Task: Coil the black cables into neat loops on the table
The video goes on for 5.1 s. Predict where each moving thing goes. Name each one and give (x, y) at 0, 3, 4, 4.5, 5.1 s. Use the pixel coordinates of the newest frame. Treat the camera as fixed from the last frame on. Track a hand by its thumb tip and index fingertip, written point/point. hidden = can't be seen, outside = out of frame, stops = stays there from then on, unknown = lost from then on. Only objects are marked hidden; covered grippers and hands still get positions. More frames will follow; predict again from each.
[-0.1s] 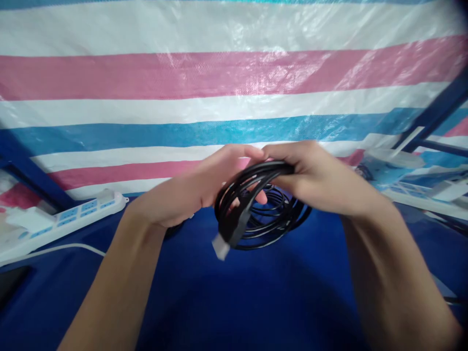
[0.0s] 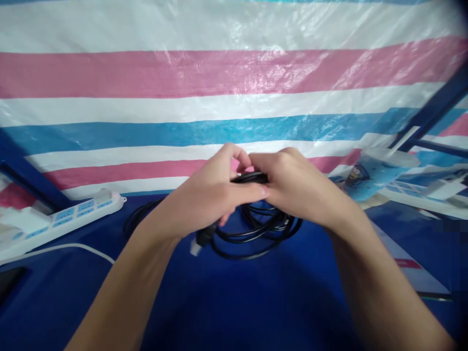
black HDMI cable: (252, 216) (361, 96) (270, 204) (271, 204) (270, 200)
black HDMI cable: (139, 218) (139, 218) (139, 218) (139, 218) (154, 222)
left hand: (262, 189)/(253, 170) (281, 237)/(277, 218) (222, 264)/(230, 263) (200, 239)/(205, 234) (170, 235)/(166, 228)
right hand: (254, 182)/(248, 188) (333, 121)/(356, 107) (256, 222)/(251, 207) (255, 220)/(254, 204) (250, 218)/(254, 217)

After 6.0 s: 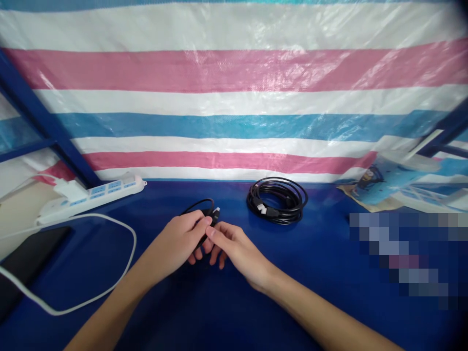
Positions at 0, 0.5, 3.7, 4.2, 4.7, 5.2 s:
black HDMI cable: (199, 218) (198, 227) (220, 203) (235, 202) (256, 179) (253, 167)
left hand: (213, 218)/(207, 237) (218, 227)/(212, 234) (239, 147)/(232, 149) (217, 131)/(206, 159) (253, 122)/(222, 161) (257, 130)/(226, 160)
right hand: (207, 227)/(207, 243) (229, 221)/(230, 225) (225, 159)/(231, 123) (230, 161)/(216, 166) (273, 114)/(267, 117) (286, 94)/(259, 123)

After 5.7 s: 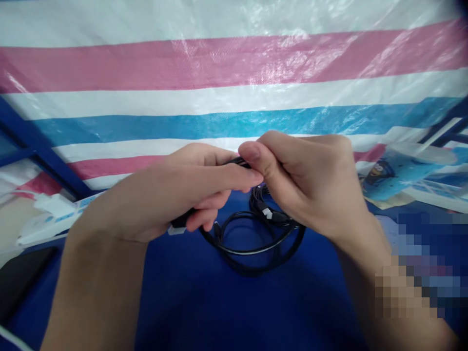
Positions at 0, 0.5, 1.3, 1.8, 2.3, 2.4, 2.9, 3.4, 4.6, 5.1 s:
black HDMI cable: (250, 219) (238, 168) (195, 141) (182, 125) (229, 127) (240, 178) (243, 161) (256, 175) (253, 160) (251, 179)
left hand: (253, 175)/(213, 205) (225, 125)/(207, 160) (147, 78)/(119, 127) (143, 118)/(126, 122) (139, 44)/(189, 101) unknown
right hand: (242, 144)/(273, 181) (272, 110)/(266, 133) (259, 116)/(229, 127) (163, 223)/(172, 163) (245, 131)/(302, 186) (249, 148)/(304, 179) (245, 130)/(237, 134) unknown

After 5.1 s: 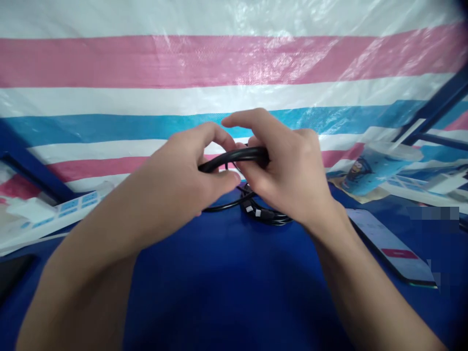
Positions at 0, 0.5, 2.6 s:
black HDMI cable: (233, 177) (227, 123) (224, 187)
left hand: (240, 178)/(239, 156) (215, 147)/(212, 133) (223, 154)/(189, 185)
right hand: (249, 158)/(224, 131) (251, 101)/(233, 121) (227, 164)/(229, 168)

